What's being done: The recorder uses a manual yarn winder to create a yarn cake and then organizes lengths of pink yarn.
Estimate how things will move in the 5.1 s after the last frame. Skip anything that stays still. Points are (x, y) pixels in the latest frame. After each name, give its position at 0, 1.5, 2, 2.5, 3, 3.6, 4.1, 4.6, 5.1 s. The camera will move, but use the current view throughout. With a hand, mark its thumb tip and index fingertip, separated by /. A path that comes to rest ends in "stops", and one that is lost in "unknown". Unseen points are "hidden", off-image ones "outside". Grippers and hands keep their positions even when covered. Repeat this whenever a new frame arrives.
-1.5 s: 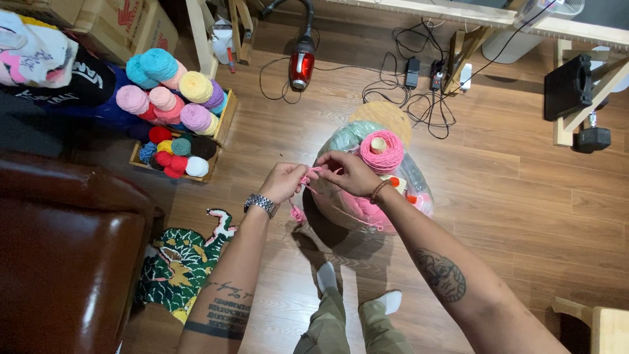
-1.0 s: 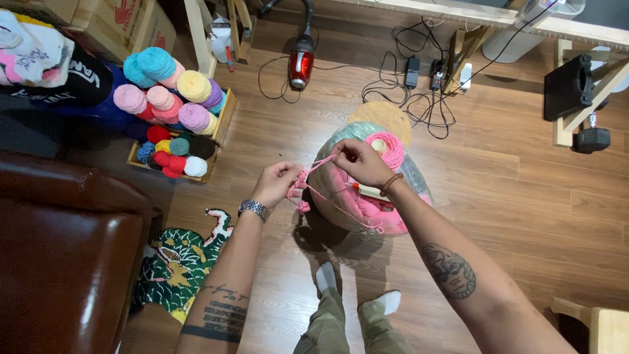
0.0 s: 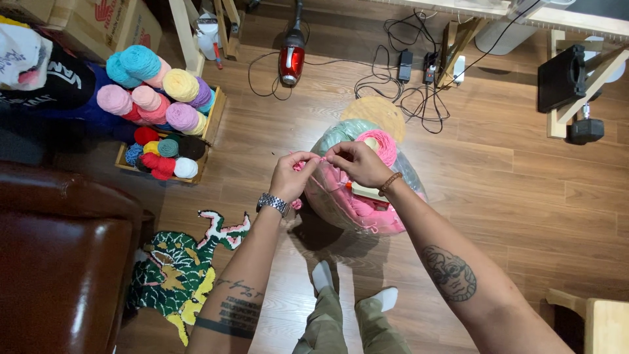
tangled bundle of pink yarn: (298, 200) (310, 168) (305, 197) (314, 172) (317, 179) (307, 200) (330, 215) (344, 166) (320, 203)
left hand: (318, 163)/(319, 158) (330, 162)/(330, 158) (327, 163)/(327, 163) (335, 174)/(336, 164) (325, 167)/(328, 163) (344, 138)/(346, 141) (332, 152)/(334, 155) (342, 172)/(346, 171) (333, 166)/(336, 165)
right hand: (329, 161)/(328, 161) (337, 162)/(334, 162) (346, 162)/(341, 162) (345, 163)/(340, 161) (353, 161)/(350, 160) (321, 221)/(328, 196) (344, 204)/(345, 225) (386, 131)/(376, 134) (386, 180)/(373, 194)

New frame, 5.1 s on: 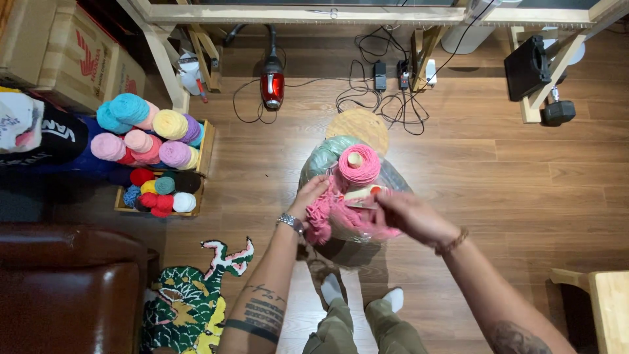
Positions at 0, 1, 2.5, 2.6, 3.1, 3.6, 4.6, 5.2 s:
tangled bundle of pink yarn: (318, 218) (312, 195) (324, 185) (322, 186) (286, 206) (235, 213) (132, 256) (273, 205)
left hand: (326, 182)/(329, 180) (315, 164)/(316, 163) (327, 157)/(326, 158) (327, 157)/(324, 152) (307, 185)/(303, 175) (258, 188)/(254, 181) (138, 252)/(128, 254) (283, 176)/(279, 166)
right hand: (375, 189)/(366, 203) (334, 166)/(330, 164) (333, 160)/(330, 152) (338, 155)/(335, 151) (351, 139)/(349, 137) (348, 137)/(346, 136) (366, 122)/(365, 122) (313, 158)/(307, 155)

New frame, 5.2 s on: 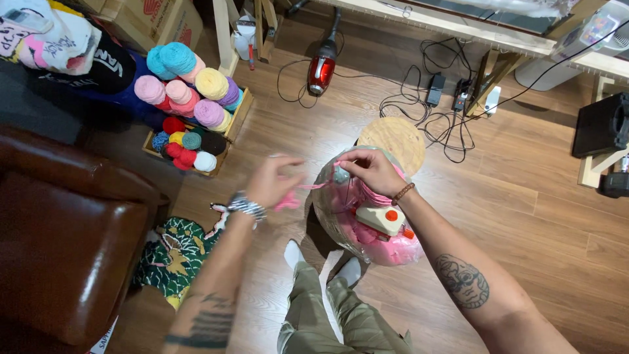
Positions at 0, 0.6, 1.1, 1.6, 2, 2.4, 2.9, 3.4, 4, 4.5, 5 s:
tangled bundle of pink yarn: (287, 201) (325, 198) (322, 197) (329, 196) (331, 195) (332, 197) (336, 196) (335, 197) (329, 197) (323, 199) (322, 196)
left hand: (306, 175)/(304, 163) (337, 172)/(339, 167) (333, 172)/(335, 166) (338, 170)/(338, 164) (339, 170)/(339, 165) (342, 171)/(340, 166) (341, 172)/(338, 170) (341, 176)/(340, 173) (337, 172)/(340, 167) (336, 173)/(340, 165) (334, 171)/(336, 164)
right hand: (341, 165)/(336, 160) (349, 165)/(344, 162) (348, 172)/(346, 164) (348, 176)/(344, 169) (348, 173)/(344, 162) (349, 171)/(346, 162) (345, 175)/(345, 165) (346, 176)/(347, 172) (348, 169)/(344, 164) (354, 164)/(350, 159) (346, 178)/(343, 163)

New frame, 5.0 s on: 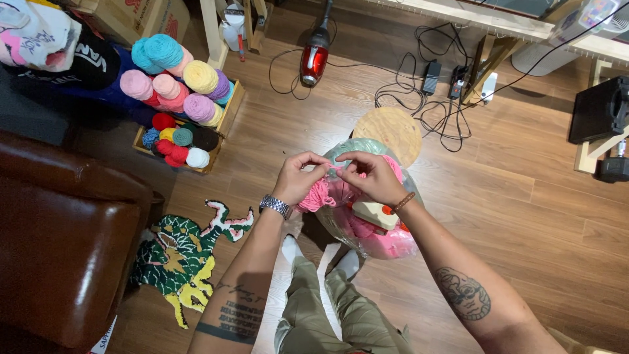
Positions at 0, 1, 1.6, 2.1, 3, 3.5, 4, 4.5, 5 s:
tangled bundle of pink yarn: (316, 196) (326, 197) (326, 201) (325, 198) (304, 194) (277, 199) (251, 206) (238, 187) (203, 171)
left hand: (328, 169)/(330, 162) (337, 172)/(334, 164) (340, 174)/(338, 170) (323, 168)/(326, 165) (305, 162)/(308, 159) (275, 164)/(278, 159) (275, 168)/(280, 164) (273, 153)/(278, 149) (242, 137)/(251, 133)
right hand: (340, 177)/(337, 161) (345, 175)/(346, 167) (345, 173)/(344, 169) (349, 168)/(347, 165) (347, 171)/(345, 164) (371, 144)/(367, 145) (296, 180)/(288, 156) (277, 172)/(273, 166) (312, 182)/(307, 181)

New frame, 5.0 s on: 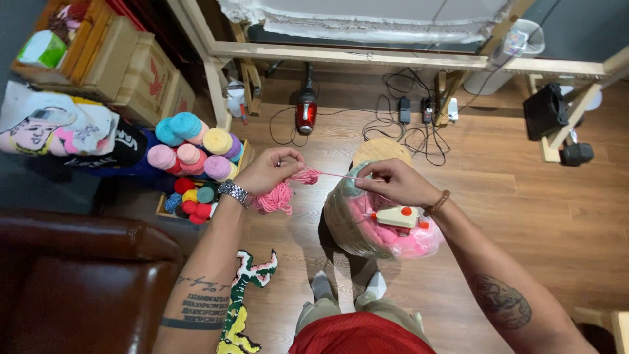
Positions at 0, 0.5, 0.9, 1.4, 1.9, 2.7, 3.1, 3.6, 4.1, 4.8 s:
tangled bundle of pink yarn: (276, 197) (301, 202) (328, 213) (281, 208) (280, 207) (240, 220) (194, 217) (170, 212) (269, 208) (275, 216)
left hand: (300, 166)/(304, 163) (331, 192)/(338, 151) (352, 192)/(360, 180) (314, 197)/(316, 198) (318, 184)/(326, 187) (261, 192)/(267, 189) (208, 181)/(212, 180) (153, 161)/(157, 162) (299, 191)/(308, 162) (309, 203)/(306, 195)
right hand: (361, 186)/(357, 186) (348, 193)/(352, 194) (375, 197)/(372, 192) (494, 159)/(493, 159) (348, 210)/(348, 177) (412, 146)/(404, 155) (424, 141)/(416, 150) (444, 130)/(434, 137) (346, 147)/(334, 139) (360, 130)/(356, 104)

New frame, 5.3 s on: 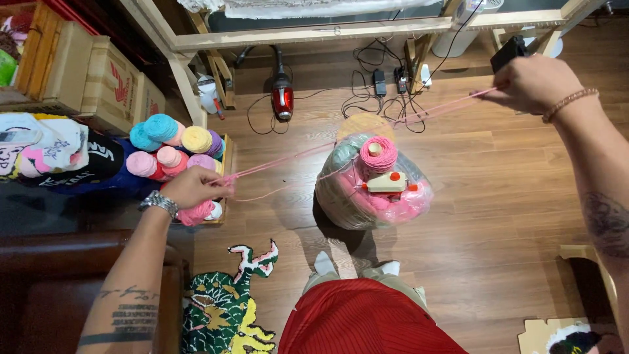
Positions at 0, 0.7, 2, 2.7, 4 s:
tangled bundle of pink yarn: (196, 209) (241, 150) (310, 169) (298, 179) (299, 149)
left hand: (230, 193)/(225, 194) (263, 111)/(266, 122) (342, 156)/(352, 145) (307, 168)/(331, 143) (332, 138)/(333, 136)
right hand: (478, 97)/(512, 103) (374, 251)/(376, 254) (390, 58)/(377, 66) (505, 83)/(509, 91) (456, 172)/(464, 164)

